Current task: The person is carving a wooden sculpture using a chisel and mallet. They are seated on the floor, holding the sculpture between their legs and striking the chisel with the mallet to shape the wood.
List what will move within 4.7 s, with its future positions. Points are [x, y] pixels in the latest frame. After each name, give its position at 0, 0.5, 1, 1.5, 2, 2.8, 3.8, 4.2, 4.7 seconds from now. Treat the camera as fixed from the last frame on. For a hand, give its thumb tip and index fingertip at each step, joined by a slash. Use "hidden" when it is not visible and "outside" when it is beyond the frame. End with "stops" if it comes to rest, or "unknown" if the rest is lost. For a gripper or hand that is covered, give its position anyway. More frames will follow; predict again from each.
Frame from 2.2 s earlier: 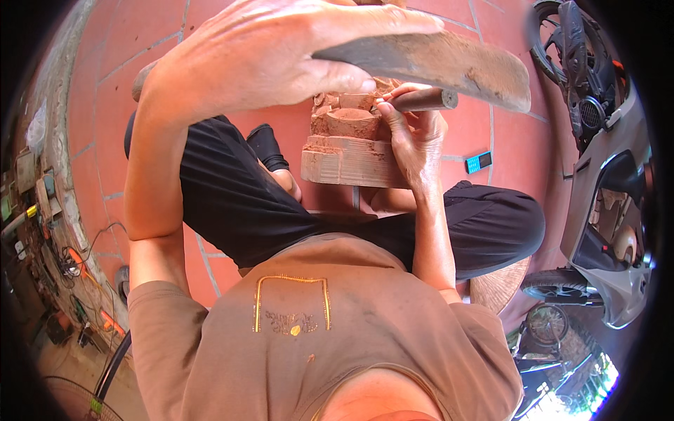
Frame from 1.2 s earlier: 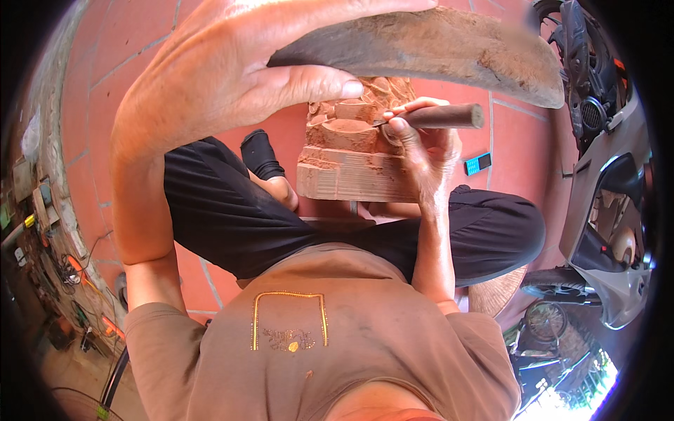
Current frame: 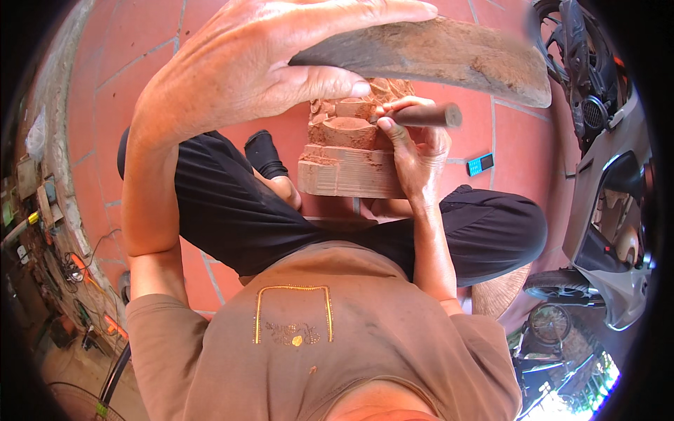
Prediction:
flat wooden mallet: [392, 49] [386, 45] [378, 41] [383, 47] [381, 44] [378, 36] [277, 76] [267, 68] [268, 74]
wood-handled chisel: [417, 115] [435, 113] [454, 109] [446, 122] [442, 104] [441, 104] [422, 99] [433, 94] [421, 90]
left hand: [348, 94]/[410, 1] [350, 91]/outside [345, 87]/outside [358, 95]/[409, 1] [353, 91]/outside [345, 84]/outside outside outside outside
right hand: [378, 119]/[392, 107] [404, 112]/[420, 101] [425, 106]/[442, 93] [412, 117]/[430, 103] [420, 101]/[434, 85] [416, 105]/[427, 87] [396, 105]/[407, 89] [404, 105]/[415, 82] [395, 102]/[406, 82]

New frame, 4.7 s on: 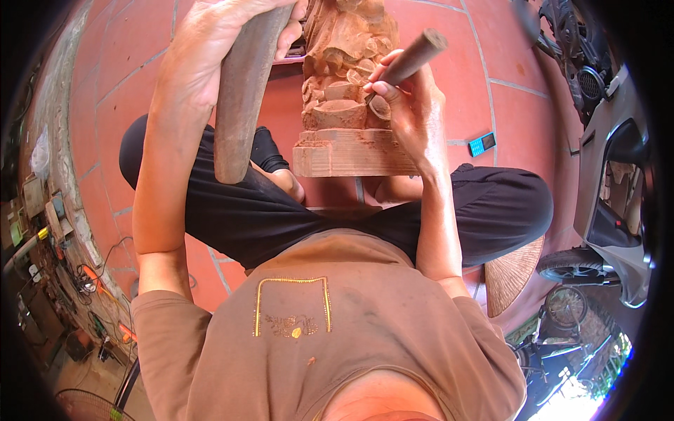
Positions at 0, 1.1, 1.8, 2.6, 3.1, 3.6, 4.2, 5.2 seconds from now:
flat wooden mallet: [249, 61] [221, 32] [230, 49] [251, 44] [254, 39] stops
wood-handled chisel: [403, 66] [449, 81] [414, 58] [409, 59] [357, 43] [344, 12] [328, 62] outside
carved wooden statue: [350, 65] [350, 65] [350, 65] [350, 65] [350, 65] [350, 65] [350, 65] [390, 36]
left hand: outside outside [246, 28]/[236, 30] [258, 43]/[241, 28] [380, 43]/[379, 35] outside [312, 69]/[333, 52] outside
right hand: [380, 81]/[387, 60] [415, 80]/[436, 66] [394, 60]/[404, 46] [384, 65]/[394, 49] [351, 76]/[349, 54] [363, 67]/[356, 65] [380, 69]/[377, 57] [341, 79]/[347, 61]

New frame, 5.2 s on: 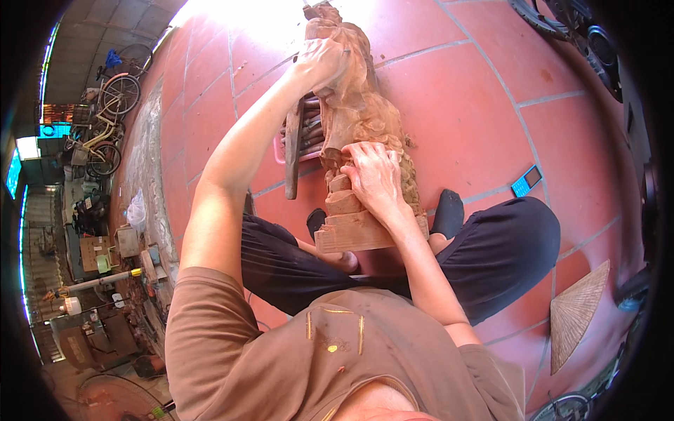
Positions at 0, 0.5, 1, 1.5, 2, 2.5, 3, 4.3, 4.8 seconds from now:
wood-handled chisel: [319, 62] [312, 63] [305, 64] [318, 64] [318, 63] [321, 62] [312, 75] [314, 61] [304, 46]
left hand: [345, 59]/[334, 58] [328, 58]/[323, 58] [324, 66]/[321, 67] [333, 67]/[324, 69] [335, 67]/[327, 68] [341, 69]/[328, 72] [325, 80]/[326, 74] [343, 58]/[330, 63] [329, 49]/[325, 52]

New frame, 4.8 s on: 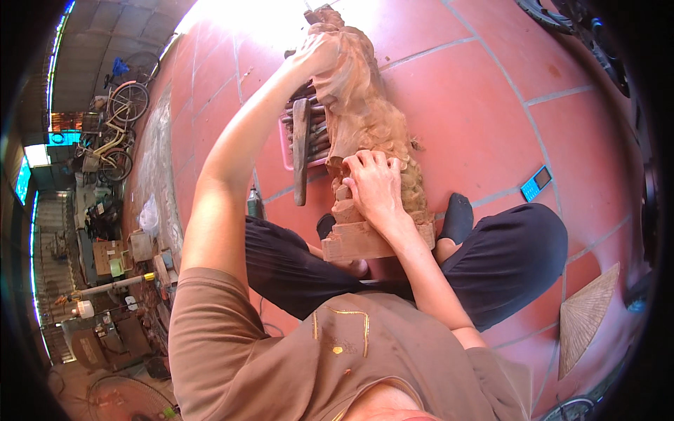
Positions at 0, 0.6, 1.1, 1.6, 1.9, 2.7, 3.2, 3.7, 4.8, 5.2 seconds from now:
wood-handled chisel: [310, 51] [321, 63] [327, 47] [328, 46] [341, 56] [334, 60] [328, 59] [324, 55] [318, 64] [308, 57]
left hand: [335, 53]/[331, 56] [340, 62]/[331, 66] [344, 47]/[343, 48] [349, 53]/[344, 55] [356, 61]/[352, 63] [352, 64]/[349, 65] [345, 72]/[343, 73] [343, 61]/[334, 63] [338, 65]/[333, 66] [333, 58]/[340, 59]

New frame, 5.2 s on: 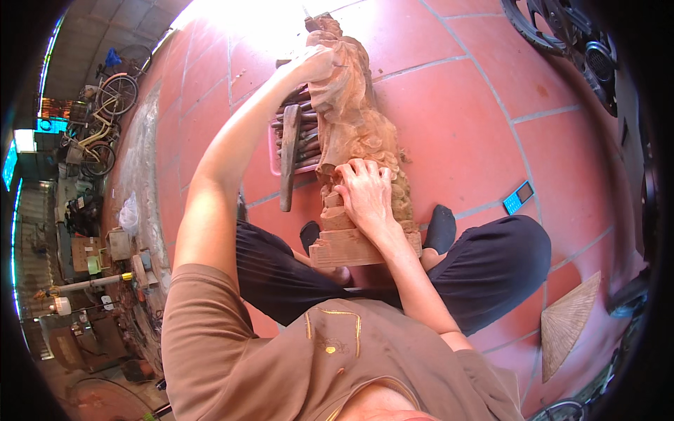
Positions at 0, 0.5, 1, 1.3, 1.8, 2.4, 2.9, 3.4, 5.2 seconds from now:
wood-handled chisel: [305, 63] [300, 61] [304, 62] [313, 63] [296, 82] [309, 78] [305, 87] [286, 90] [302, 87]
left hand: [330, 67]/[336, 68] [323, 71]/[332, 72] [328, 73]/[342, 72] [336, 64]/[333, 66] [316, 85]/[320, 84] [326, 82]/[327, 82] [321, 87]/[332, 82] [309, 90]/[321, 85] [308, 87]/[313, 83]
right hand: [339, 187]/[341, 171] [340, 187]/[342, 171] [341, 188]/[343, 170] [340, 188]/[341, 172] [339, 190]/[340, 172] [343, 188]/[343, 171] [343, 191]/[344, 173] [347, 189]/[348, 173] [342, 107]/[359, 83]

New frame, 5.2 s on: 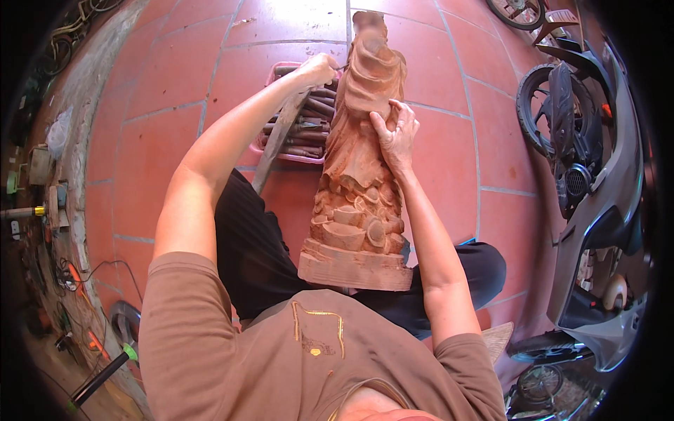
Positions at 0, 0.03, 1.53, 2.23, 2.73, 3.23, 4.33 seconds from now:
wood-handled chisel: [324, 69] [324, 69] [309, 72] [318, 72] [312, 73] [318, 82] [329, 90]
left hand: [334, 73]/[336, 70] [334, 73]/[337, 71] [327, 77]/[331, 70] [333, 75]/[337, 69] [327, 76]/[330, 69] [337, 87]/[341, 81] [341, 90]/[346, 83]

